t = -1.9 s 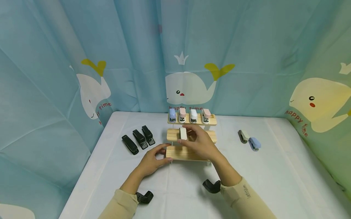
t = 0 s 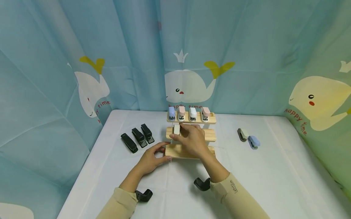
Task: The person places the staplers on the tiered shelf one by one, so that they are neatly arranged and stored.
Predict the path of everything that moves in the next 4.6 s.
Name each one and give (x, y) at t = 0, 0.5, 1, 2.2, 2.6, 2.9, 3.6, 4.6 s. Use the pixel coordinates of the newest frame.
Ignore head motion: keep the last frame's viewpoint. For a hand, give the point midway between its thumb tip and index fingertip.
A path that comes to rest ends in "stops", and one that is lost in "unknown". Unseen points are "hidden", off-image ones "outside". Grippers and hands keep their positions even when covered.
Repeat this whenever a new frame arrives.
right hand: (182, 129) (183, 129) (183, 130) (197, 134) (204, 136) (210, 136) (222, 135) (235, 133)

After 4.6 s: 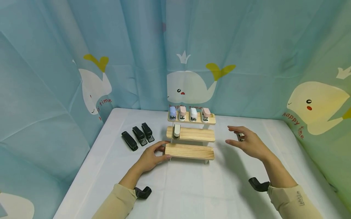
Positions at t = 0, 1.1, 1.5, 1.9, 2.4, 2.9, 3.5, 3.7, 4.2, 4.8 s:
right hand: (234, 134) (244, 133) (247, 133) stops

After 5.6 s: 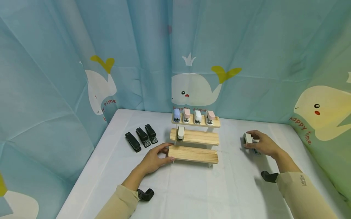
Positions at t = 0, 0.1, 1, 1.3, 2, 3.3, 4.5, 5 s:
small cream stapler: (248, 139) (248, 139) (244, 137) (242, 137) (237, 136) (226, 137) (212, 138) (209, 137)
right hand: (252, 138) (251, 138) (247, 137) (246, 136) (241, 136) (230, 138) (216, 138) (213, 137)

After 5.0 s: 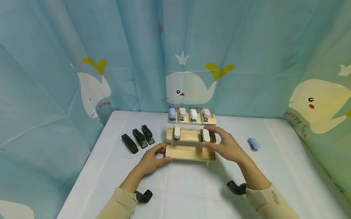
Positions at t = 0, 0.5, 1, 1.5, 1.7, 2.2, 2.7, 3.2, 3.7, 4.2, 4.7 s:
small cream stapler: (206, 135) (199, 135) (193, 133) (190, 133) stops
right hand: (210, 135) (203, 135) (197, 133) (194, 133) (193, 133) (192, 132) (193, 132) (194, 132) (194, 133) (197, 134) (202, 135)

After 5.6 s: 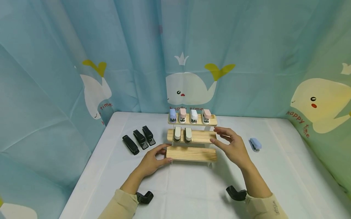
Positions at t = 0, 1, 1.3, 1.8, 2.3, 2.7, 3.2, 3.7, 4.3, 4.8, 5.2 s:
right hand: (220, 134) (233, 135) (238, 136) (246, 136) (252, 136) (257, 137) (261, 140) (261, 140) (259, 140) stops

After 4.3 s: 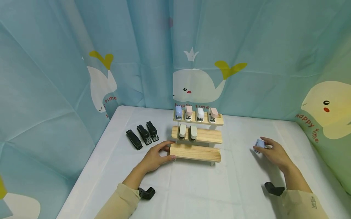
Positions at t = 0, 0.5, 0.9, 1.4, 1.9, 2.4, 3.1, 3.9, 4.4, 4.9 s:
small light blue stapler: (260, 145) (260, 145) (259, 145) (259, 147) (255, 147) (254, 145) (248, 141) (238, 137) (231, 135) (226, 134)
right hand: (265, 143) (265, 145) (265, 145) (265, 145) (261, 145) (258, 144) (251, 140) (243, 137) (235, 135) (230, 134)

